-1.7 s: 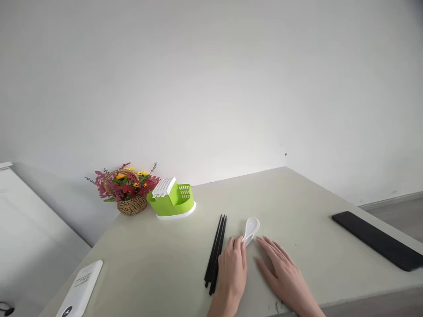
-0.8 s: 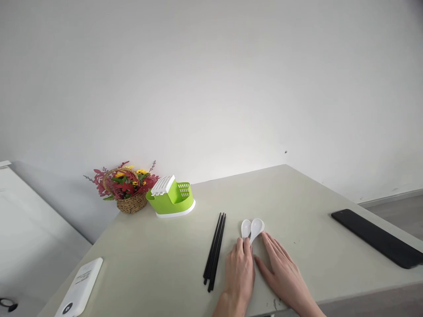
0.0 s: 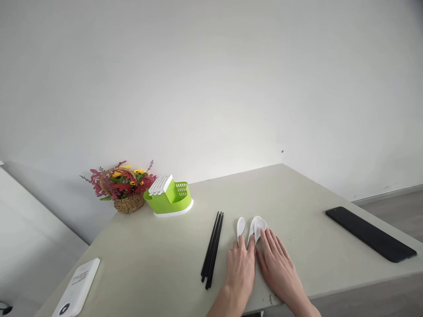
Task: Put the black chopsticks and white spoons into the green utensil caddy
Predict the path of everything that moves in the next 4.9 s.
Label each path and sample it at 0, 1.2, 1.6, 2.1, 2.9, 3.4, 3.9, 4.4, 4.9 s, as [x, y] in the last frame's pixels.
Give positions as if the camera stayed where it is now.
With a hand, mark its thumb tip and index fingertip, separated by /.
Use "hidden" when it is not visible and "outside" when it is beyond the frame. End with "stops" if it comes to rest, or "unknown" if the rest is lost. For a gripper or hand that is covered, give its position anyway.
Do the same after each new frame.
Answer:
green utensil caddy: [169, 197] [169, 197] [170, 199] [184, 196] [225, 192] stops
white spoon: [240, 235] [236, 245] stops
white spoon: [258, 232] [253, 245] stops
left hand: [246, 253]/[252, 236] [194, 210]/[191, 201] [163, 189]/[163, 184] [180, 186]/[180, 182] [221, 182]/[224, 173] [204, 225]/[204, 233] [207, 251]/[207, 252] [202, 256]/[201, 257] [203, 249]/[204, 245]
right hand: [259, 250]/[262, 230] [261, 249]/[268, 226] [265, 247]/[275, 225] [263, 248]/[272, 227] [263, 249]/[268, 229] [262, 252]/[267, 232] stops

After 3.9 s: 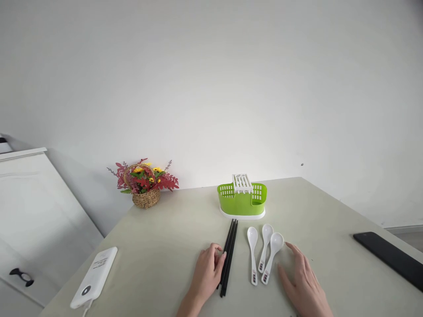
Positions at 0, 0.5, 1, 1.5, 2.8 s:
pair of black chopsticks: [225, 249] [221, 250] [219, 248] [218, 235] [199, 217]
left hand: [224, 254]/[223, 256] [218, 259]/[216, 259] [218, 252]/[219, 248] [212, 251]/[215, 249] [204, 226]/[204, 223]

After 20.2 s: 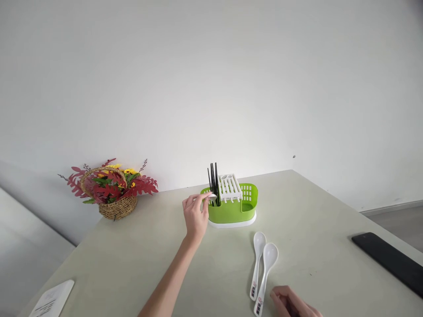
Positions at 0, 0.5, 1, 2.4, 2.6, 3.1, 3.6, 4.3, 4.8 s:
white spoon: [211, 196] [214, 205] stops
white spoon: [266, 276] [266, 276] [266, 276] [254, 276] [243, 257] [188, 196] [199, 202] [204, 205] [205, 207]
left hand: [209, 198]/[212, 195] [213, 207]/[215, 199] [251, 253]/[256, 248] [253, 245]/[248, 252] [229, 230]/[229, 234] [178, 191]/[177, 187] [192, 198]/[195, 196] [198, 206]/[206, 202] [222, 239]/[225, 231]

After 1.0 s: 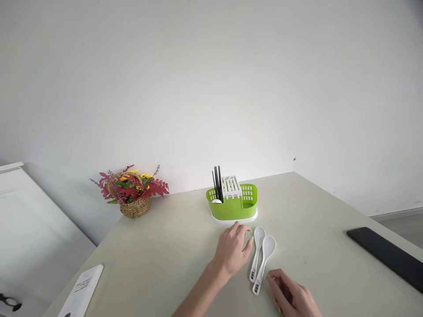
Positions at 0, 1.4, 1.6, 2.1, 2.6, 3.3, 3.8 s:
white spoon: [264, 262] [249, 253] [239, 237] [195, 190] [204, 197] [209, 201] [210, 201]
left hand: [249, 239]/[253, 236] [248, 229]/[244, 236] [227, 216]/[229, 221] [187, 186]/[187, 184] [198, 194]/[201, 192] [204, 202]/[211, 199] [224, 227]/[226, 221]

